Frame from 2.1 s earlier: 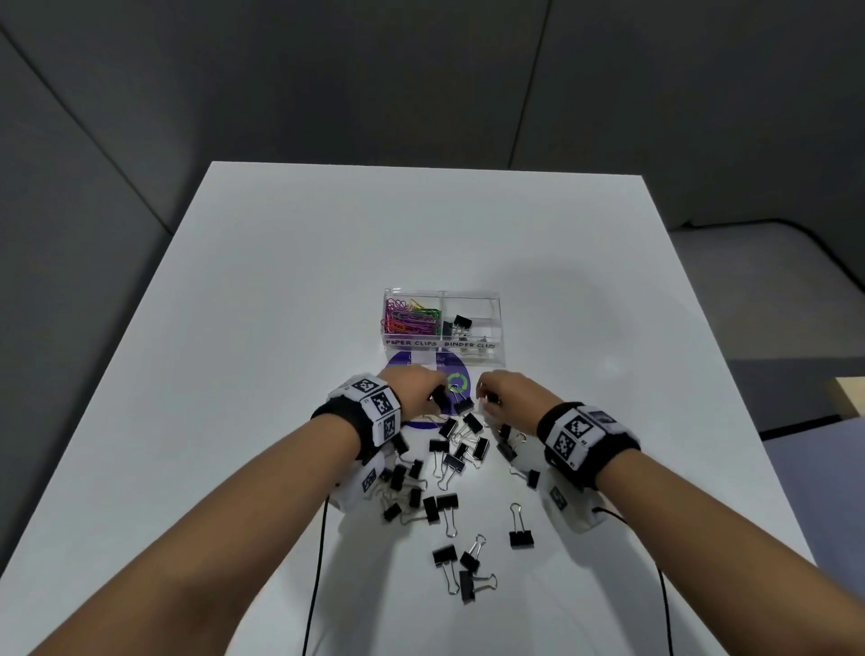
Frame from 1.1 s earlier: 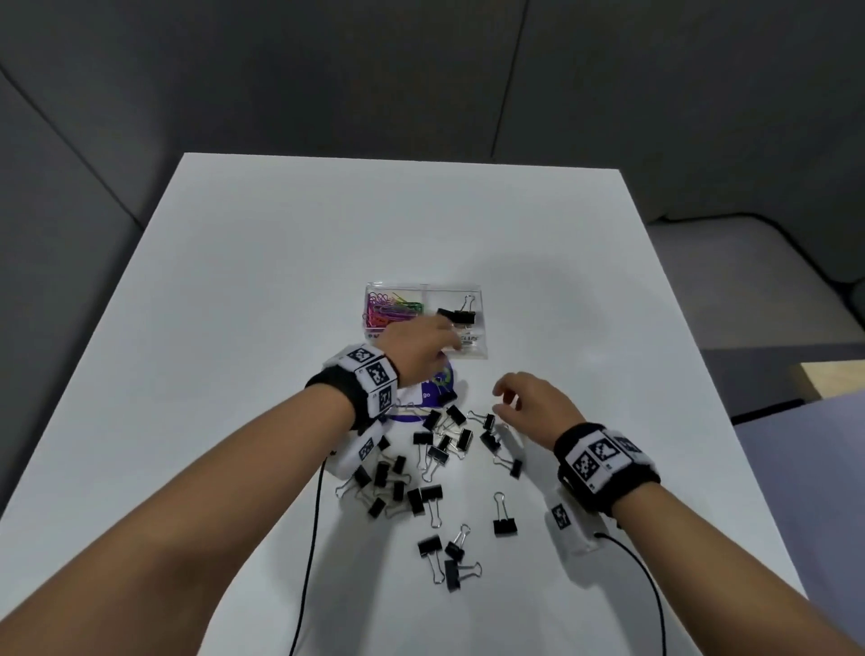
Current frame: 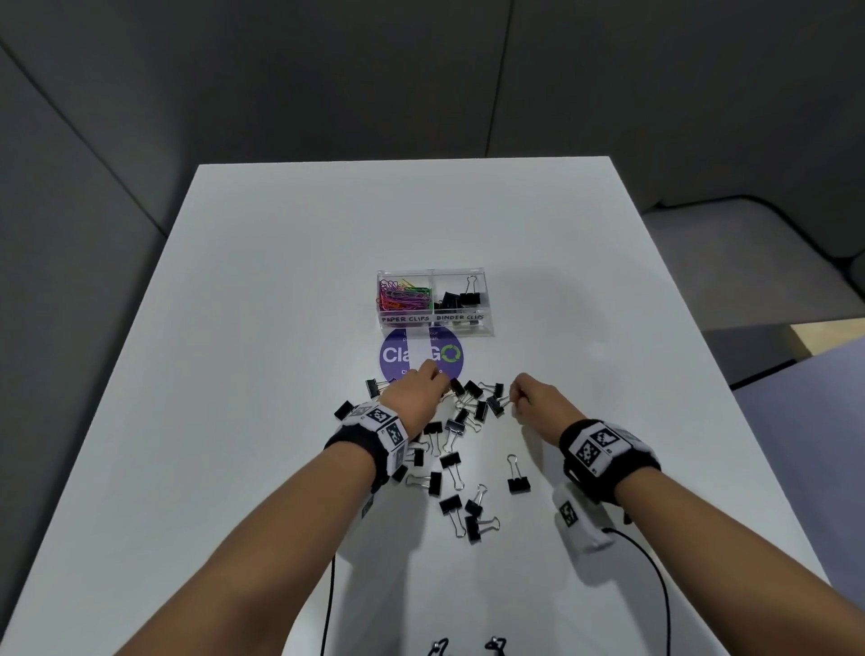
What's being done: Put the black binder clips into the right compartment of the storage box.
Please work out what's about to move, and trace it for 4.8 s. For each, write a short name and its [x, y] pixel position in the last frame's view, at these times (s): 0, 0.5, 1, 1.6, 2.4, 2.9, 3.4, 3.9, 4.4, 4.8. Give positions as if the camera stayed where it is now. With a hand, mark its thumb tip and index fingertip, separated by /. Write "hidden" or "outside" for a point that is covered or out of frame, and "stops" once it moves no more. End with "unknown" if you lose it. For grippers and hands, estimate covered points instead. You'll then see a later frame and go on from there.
left hand: [426, 396]/[437, 384] [410, 396]/[429, 380] [455, 399]/[455, 367] [454, 400]/[447, 386] [428, 291]/[436, 289] [458, 300]/[465, 292] [358, 426]/[360, 385] [369, 422]/[355, 418] [363, 406]/[370, 390] [381, 414]/[373, 403]
right hand: [525, 400]/[514, 406] [490, 411]/[495, 396] [499, 400]/[495, 396] [487, 402]/[493, 391] [465, 274]/[454, 266] [484, 367]/[475, 357] [461, 410]/[467, 392] [490, 386]/[484, 394] [478, 424]/[489, 429] [478, 420]/[483, 417]

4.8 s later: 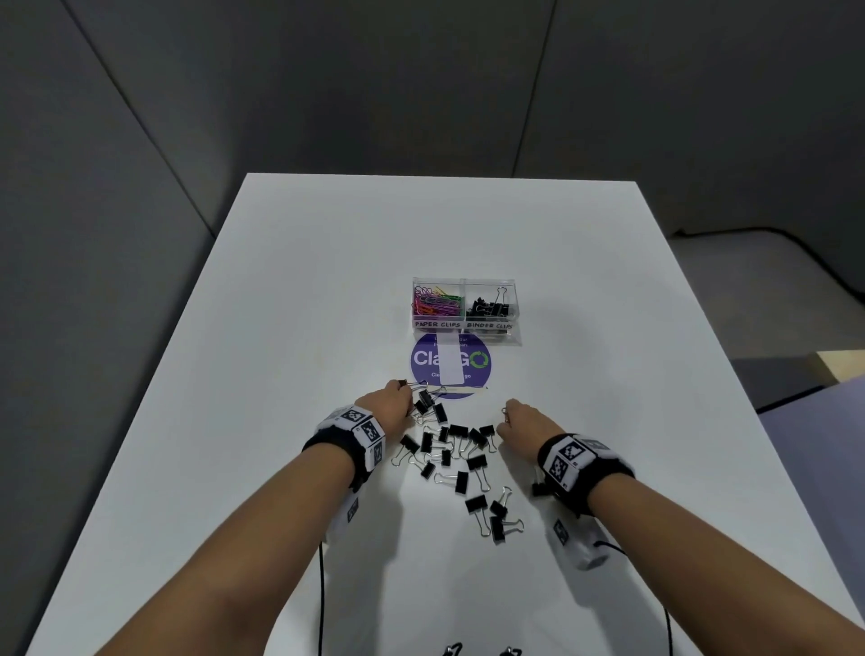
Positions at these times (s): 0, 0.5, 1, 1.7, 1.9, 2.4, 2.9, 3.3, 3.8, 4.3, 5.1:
left hand: [411, 413]/[403, 402] [390, 389]/[398, 383] [410, 390]/[403, 375] [443, 328]/[448, 327] [455, 295]/[460, 297] [498, 293]/[497, 280] [415, 407]/[435, 379] [417, 415]/[426, 388] [408, 415]/[411, 397] [391, 439]/[405, 433] [425, 454]/[410, 446]
right hand: [505, 424]/[510, 421] [489, 434]/[496, 416] [480, 442]/[491, 422] [517, 304]/[517, 307] [501, 283]/[500, 275] [527, 338]/[515, 327] [534, 445]/[555, 439] [532, 484]/[542, 464] [533, 462]/[530, 474] [493, 492]/[485, 481] [509, 448]/[496, 444]

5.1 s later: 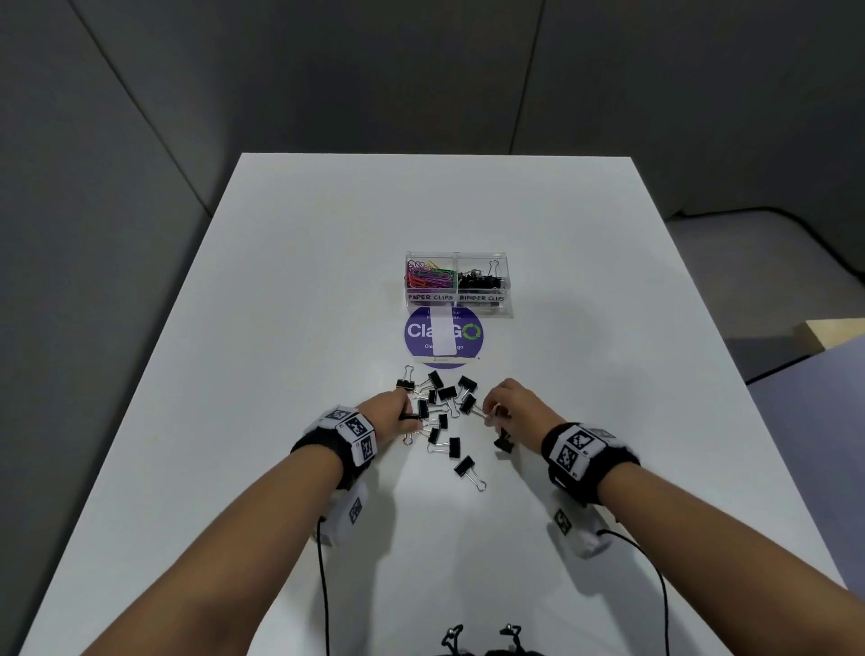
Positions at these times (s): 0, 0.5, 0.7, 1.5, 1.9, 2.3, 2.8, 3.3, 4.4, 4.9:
black binder clip: [504, 442] [523, 407] [525, 410] [489, 257] hidden hidden hidden hidden hidden hidden
left hand: [418, 421]/[404, 413] [392, 379]/[396, 384] [405, 375]/[390, 374] [436, 284]/[434, 289] [482, 267]/[487, 256] [454, 308]/[467, 311] [425, 376]/[435, 370] [418, 380]/[416, 384] [427, 409]/[424, 395] [407, 390]/[402, 381]
right hand: [500, 414]/[488, 411] [533, 382]/[509, 381] [506, 366]/[506, 373] [493, 231]/[489, 240] [514, 277]/[513, 283] [502, 360]/[500, 360] [500, 412]/[497, 398] [507, 416]/[516, 408] [482, 429]/[488, 414] [493, 396]/[479, 397]

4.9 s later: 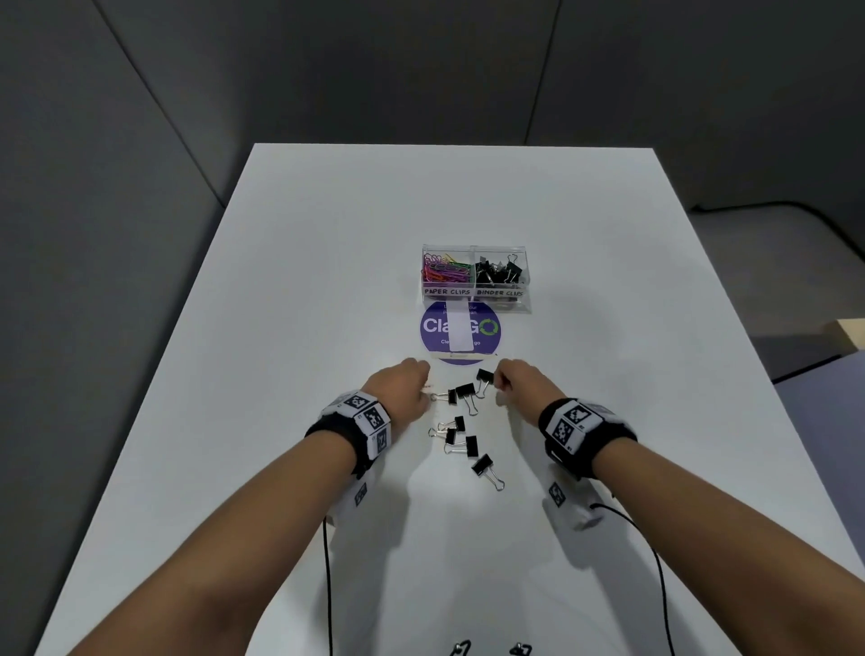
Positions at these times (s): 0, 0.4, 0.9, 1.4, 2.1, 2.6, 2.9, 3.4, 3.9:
black binder clip: [482, 465] [482, 465] [482, 465] [482, 465] [482, 465] [484, 455] [493, 441] hidden hidden
black binder clip: [459, 423] [459, 423] [459, 423] [459, 423] [459, 423] [456, 419] [453, 415] [453, 411] [451, 404]
black binder clip: [485, 376] [488, 390] [540, 361] [499, 253] hidden hidden hidden hidden hidden
left hand: [424, 386]/[418, 377] [451, 399]/[450, 378] [443, 364]/[437, 363] [459, 266]/[467, 264] [491, 320]/[496, 311] [453, 429]/[466, 412] [456, 418]/[456, 407] [441, 388]/[449, 386] [453, 410]/[452, 397]
right hand: [512, 393]/[497, 395] [501, 387]/[488, 380] [539, 363]/[534, 363] [497, 254]/[493, 250] [533, 350]/[525, 350] [482, 461]/[491, 437] [491, 448]/[500, 428] [485, 432]/[459, 417] [467, 447]/[472, 429]

